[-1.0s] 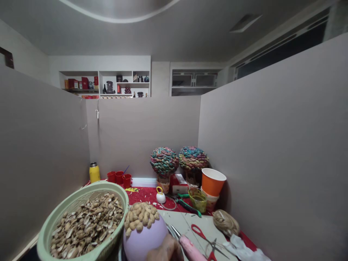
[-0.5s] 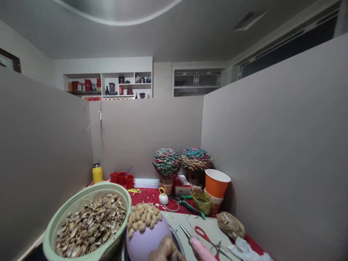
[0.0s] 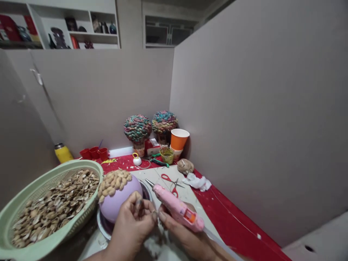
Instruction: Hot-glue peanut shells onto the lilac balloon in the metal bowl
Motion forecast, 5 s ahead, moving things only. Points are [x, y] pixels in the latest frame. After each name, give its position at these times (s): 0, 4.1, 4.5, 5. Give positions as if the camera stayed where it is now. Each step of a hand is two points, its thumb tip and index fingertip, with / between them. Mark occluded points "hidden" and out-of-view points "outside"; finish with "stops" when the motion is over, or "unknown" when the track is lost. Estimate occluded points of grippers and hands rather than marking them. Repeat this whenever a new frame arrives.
pink hot glue gun: [177, 207] [156, 240] [156, 252] [154, 250]
peanut shell: [154, 215] [113, 235] [117, 237] [120, 236]
left hand: [160, 213]/[142, 212] [110, 236]/[107, 222] [116, 237]/[110, 221] [117, 236]/[113, 228]
right hand: [156, 212]/[163, 222] [156, 246]/[158, 255] [162, 256]/outside [163, 250]/[158, 260]

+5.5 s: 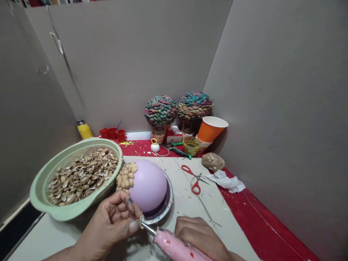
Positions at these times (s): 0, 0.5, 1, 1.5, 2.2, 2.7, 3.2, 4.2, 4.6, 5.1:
pink hot glue gun: [178, 247] [177, 245] [176, 240] [179, 243] [178, 248] [178, 250] [204, 226] [186, 204] stops
lilac balloon with glued shells: [145, 186] [145, 186] [145, 186] [145, 186] [145, 186] [145, 186] [145, 186] [142, 191] stops
peanut shell: [141, 223] [142, 222] [141, 220] [139, 218] [138, 215] [139, 216] [120, 212] [118, 200] [125, 192] hidden
left hand: [139, 222]/[132, 210] [140, 224]/[129, 211] [139, 223]/[128, 211] [137, 218]/[127, 208] [137, 215]/[126, 207] [138, 216]/[128, 207] [115, 213]/[105, 203] [116, 204]/[114, 201] [126, 198]/[127, 193] [128, 189]/[132, 193]
right hand: [193, 255]/[182, 260] [191, 249]/[194, 259] [191, 245]/[193, 255] [192, 249]/[188, 257] [191, 250]/[180, 257] [182, 251]/[185, 259] [189, 219]/[201, 230] [148, 217]/[128, 168] [145, 204]/[134, 158] [143, 209]/[134, 159]

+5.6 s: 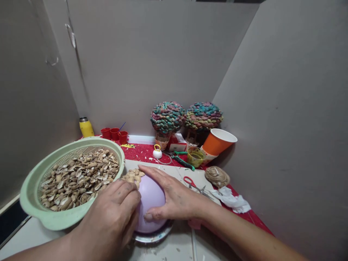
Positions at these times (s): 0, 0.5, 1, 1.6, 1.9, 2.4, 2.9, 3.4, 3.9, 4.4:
left hand: [136, 204]/[142, 212] [128, 204]/[129, 176] [140, 209]/[139, 179] [137, 204]/[143, 180] [136, 204]/[143, 181] [136, 204]/[143, 182] [137, 206]/[141, 181] [139, 214]/[141, 183] [134, 211]/[132, 178] [127, 210]/[125, 180]
right hand: [146, 221]/[138, 167] [149, 220]/[144, 166] [167, 190]/[158, 184] [158, 201]/[150, 201] [156, 200]/[149, 201] [155, 200]/[147, 202] [162, 202]/[150, 198] [160, 207]/[150, 204] [183, 212]/[169, 208] [182, 240]/[182, 189]

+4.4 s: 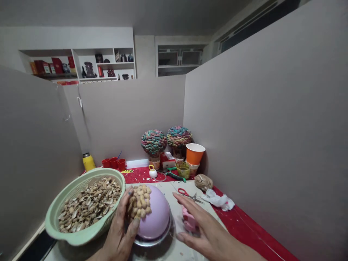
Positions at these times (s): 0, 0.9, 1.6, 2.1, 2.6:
lilac balloon with glued shells: [149, 212] [145, 212] [145, 208] [148, 210] [145, 205]
left hand: [133, 217]/[129, 192] [127, 221]/[126, 196] unknown
right hand: [178, 234]/[173, 196] [152, 227]/[157, 179] [152, 222]/[157, 175] [153, 224]/[156, 178] [178, 204]/[174, 185]

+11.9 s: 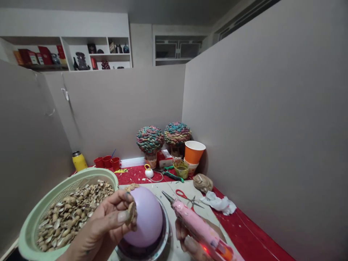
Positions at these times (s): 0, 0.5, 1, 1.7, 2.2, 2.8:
pink hot glue gun: hidden hidden [182, 251] [179, 248] [179, 246] [180, 244]
peanut shell: [133, 213] [142, 223] [143, 226] stops
left hand: [130, 212]/[132, 198] [140, 223]/[143, 210] [144, 225]/[144, 212] [145, 224]/[143, 215] [145, 225]/[143, 214] [146, 226]/[143, 219]

